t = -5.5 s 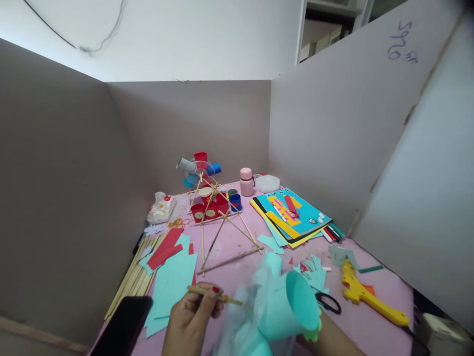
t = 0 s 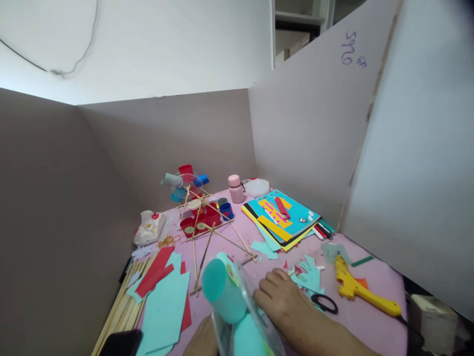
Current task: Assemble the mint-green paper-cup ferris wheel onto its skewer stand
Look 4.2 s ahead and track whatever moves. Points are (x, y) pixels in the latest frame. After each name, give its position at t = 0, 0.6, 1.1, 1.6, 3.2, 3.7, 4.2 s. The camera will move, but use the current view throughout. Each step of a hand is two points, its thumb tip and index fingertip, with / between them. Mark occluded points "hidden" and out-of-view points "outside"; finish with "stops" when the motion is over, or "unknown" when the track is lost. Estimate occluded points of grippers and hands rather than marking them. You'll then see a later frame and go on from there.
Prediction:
mint-green paper-cup wheel with skewer axle: (238, 314) (236, 319) (243, 326) (253, 324) (222, 321) (240, 287) (256, 275)
right hand: (259, 302)/(260, 308) (254, 300)/(259, 310) (261, 300)/(264, 318) (269, 303)/(270, 318) (244, 304)/(249, 317) (253, 272)/(258, 285) (266, 260)/(274, 274)

